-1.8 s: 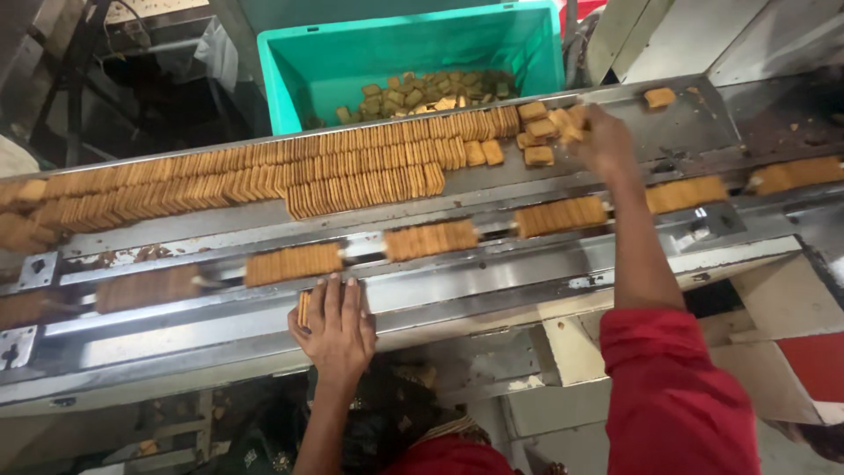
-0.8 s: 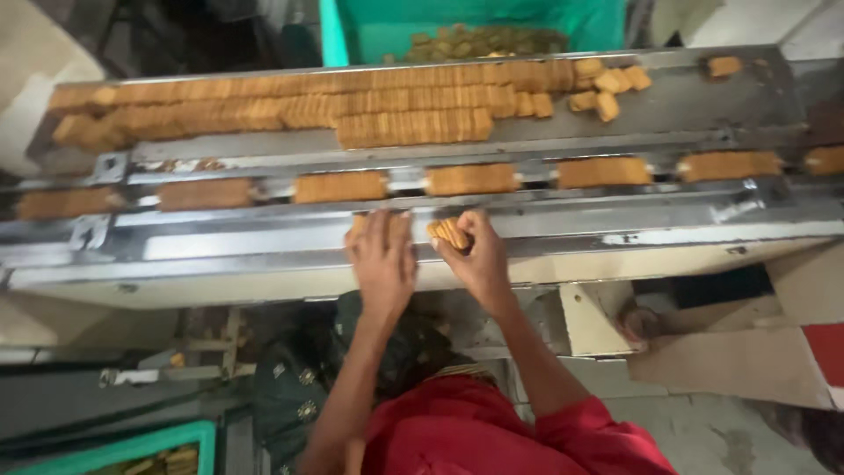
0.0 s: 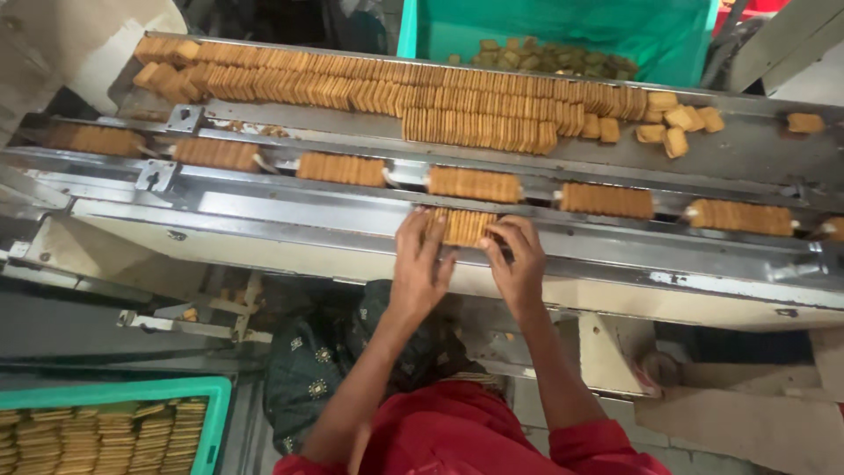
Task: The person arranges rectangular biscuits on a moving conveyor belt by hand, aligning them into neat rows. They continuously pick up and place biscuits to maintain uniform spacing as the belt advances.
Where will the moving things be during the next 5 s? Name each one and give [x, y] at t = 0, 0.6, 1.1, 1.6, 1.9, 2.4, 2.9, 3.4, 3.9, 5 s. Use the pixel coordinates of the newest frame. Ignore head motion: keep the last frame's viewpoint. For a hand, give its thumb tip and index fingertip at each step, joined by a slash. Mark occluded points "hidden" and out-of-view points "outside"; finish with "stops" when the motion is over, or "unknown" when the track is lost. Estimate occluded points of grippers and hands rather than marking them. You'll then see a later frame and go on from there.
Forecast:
stack of biscuits: [462, 227] [426, 230] [424, 226] [467, 228] [467, 231] [478, 232] [447, 231] [422, 235] [403, 229] [396, 232]
rectangular biscuit: [675, 142] [696, 147] [625, 173] hidden hidden hidden hidden hidden hidden hidden
left hand: [454, 254]/[443, 218] [468, 243]/[469, 220] [467, 240]/[465, 215] [445, 250]/[429, 211] [430, 245]/[429, 229] [461, 251]/[451, 222] [496, 250]/[482, 210] [462, 252]/[453, 219] [444, 244]/[435, 214] [438, 247]/[428, 219]
right hand: [481, 239]/[492, 227] [673, 162]/[674, 150] [635, 186]/[639, 167] [499, 257]/[511, 234] [499, 252]/[512, 237] [475, 248]/[505, 230] [487, 257]/[488, 229] [485, 261]/[489, 250] [489, 256]/[491, 250] [597, 218]/[609, 195]

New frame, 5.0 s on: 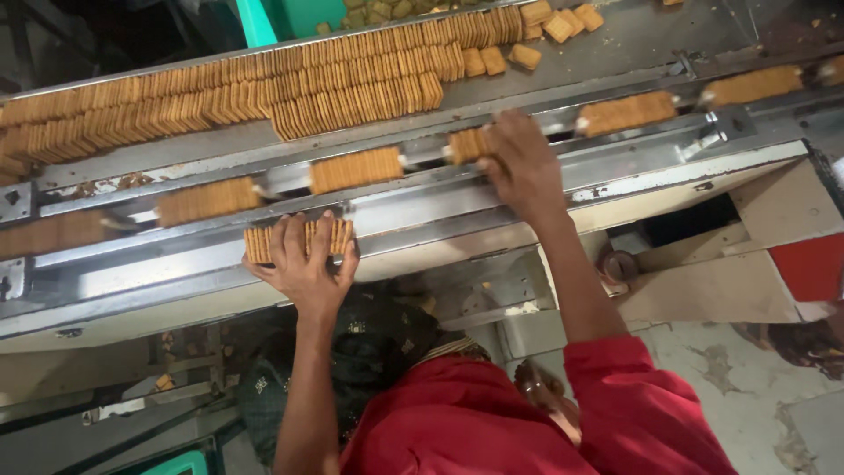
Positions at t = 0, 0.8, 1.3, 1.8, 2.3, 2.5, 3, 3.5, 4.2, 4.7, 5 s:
left hand: [350, 241]/[328, 217] [350, 259]/[325, 234] [360, 257]/[338, 228] [356, 260]/[331, 231] [356, 258]/[335, 226] [355, 259]/[328, 238] [352, 256]/[327, 233] [358, 239]/[336, 216] stops
right hand: [491, 159]/[494, 132] [491, 163]/[504, 133] [491, 160]/[508, 129] [494, 157]/[507, 128] [494, 156]/[507, 127] [498, 153]/[510, 126] [498, 153]/[506, 130] [505, 145]/[513, 121] [474, 159]/[480, 128] [457, 173]/[463, 139] [463, 157]/[471, 129]

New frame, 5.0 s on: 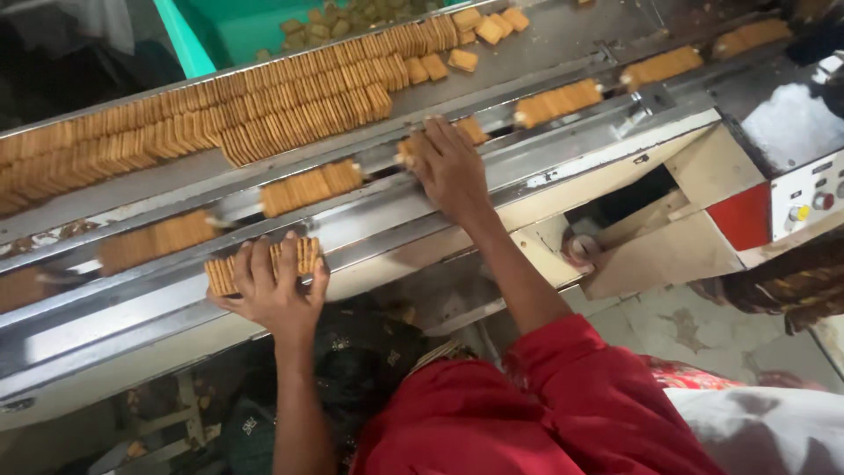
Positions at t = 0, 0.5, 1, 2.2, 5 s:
stack of biscuits: [262, 267] [260, 267] [259, 266] [266, 259] [290, 259]
right hand: [406, 158]/[409, 130] [396, 154]/[399, 128] [389, 166]/[382, 134] [383, 199]/[372, 163] [396, 164]/[405, 120]

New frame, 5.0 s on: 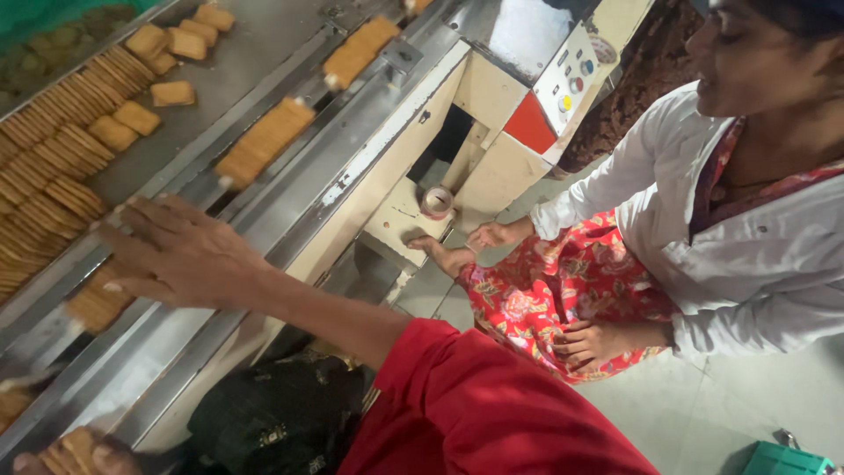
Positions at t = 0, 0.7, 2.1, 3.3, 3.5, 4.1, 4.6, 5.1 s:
stack of biscuits: [63, 458] [54, 473] [63, 474] [58, 449] [49, 459] [96, 274] [228, 149] [228, 149]
stack of biscuits: [48, 227] [48, 227] [48, 227] [48, 227] [48, 227] [48, 227] [48, 227] [62, 211]
left hand: [90, 429]/[21, 440] [100, 461]/[25, 470] [135, 417]/[84, 423] [117, 405]/[60, 410] [109, 407]/[48, 415] [146, 252]/[109, 237] [63, 249]/[9, 231] [32, 247]/outside
right hand: [116, 285]/[97, 223] [160, 214]/[163, 173] [371, 12]/outside [193, 164]/[185, 151] [207, 213]/[174, 190] [215, 187]/[201, 154] [148, 165]/[132, 149] [126, 205]/[84, 162]

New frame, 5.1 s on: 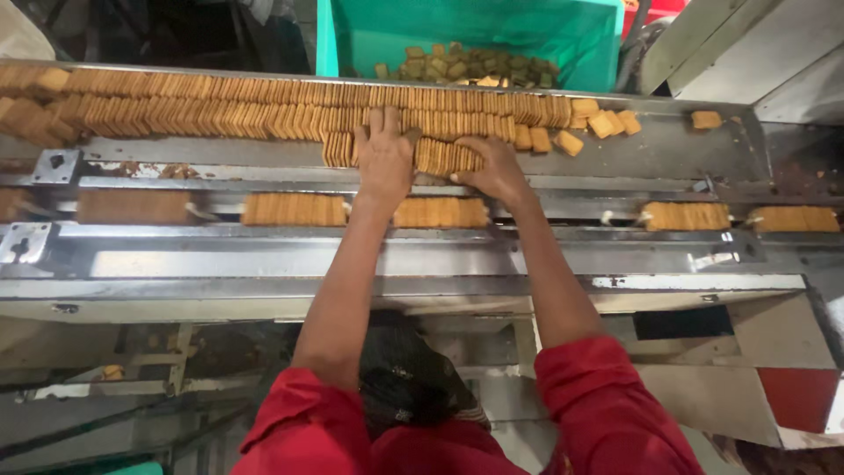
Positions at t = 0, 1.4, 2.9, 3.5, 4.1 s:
stack of biscuits: [438, 156] [409, 267] [248, 285] [274, 273] [172, 248]
stack of biscuits: hidden hidden [307, 211] [488, 201] [635, 203]
rectangular biscuit: hidden hidden [370, 285] [385, 274] [385, 274]
left hand: [410, 160]/[417, 133] [404, 293]/[397, 250] [307, 288]/[282, 258] [331, 277]/[305, 247] [248, 249]/[225, 215]
right hand: [454, 178]/[462, 140] [412, 289]/[420, 247] [358, 216]/[371, 195] [454, 210]/[511, 164] [625, 195]/[627, 196]

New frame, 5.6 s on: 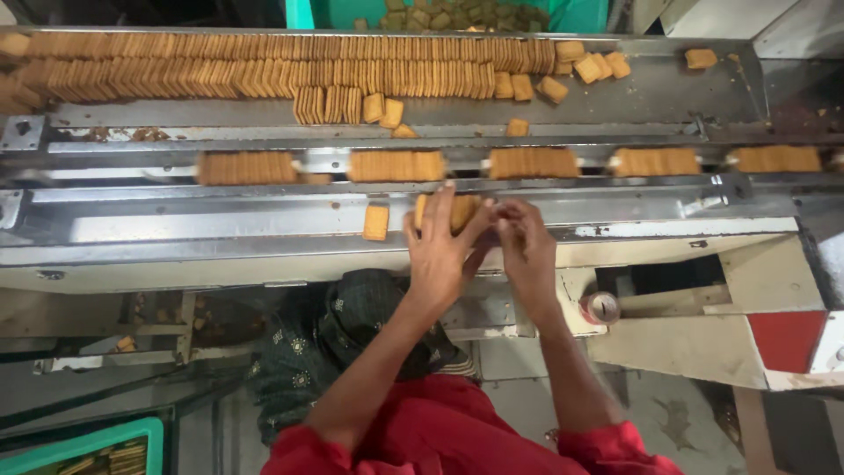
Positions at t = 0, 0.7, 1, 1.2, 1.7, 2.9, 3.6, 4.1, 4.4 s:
stack of biscuits: [451, 214] [436, 214] [443, 213] [454, 219] [583, 150] [512, 212] [522, 207] [490, 205] [482, 207]
rectangular biscuit: [553, 90] [555, 91] [528, 209] hidden hidden hidden hidden hidden hidden
rectangular biscuit: hidden hidden hidden hidden [758, 185] [773, 222] [592, 213] hidden hidden
left hand: [478, 243]/[478, 205] [472, 245]/[480, 208] [482, 232]/[483, 194] [480, 236]/[488, 198] [604, 157]/[612, 125] [548, 239]/[550, 196] [562, 236]/[560, 190] [486, 229]/[484, 187] [480, 233]/[480, 187]
right hand: [505, 218]/[507, 204] [551, 94]/[566, 83] [516, 214]/[530, 205] [499, 238]/[498, 208] [628, 168]/[630, 133] [762, 211]/[809, 194] [593, 226]/[606, 203] [500, 230]/[518, 192] [497, 221]/[497, 196]

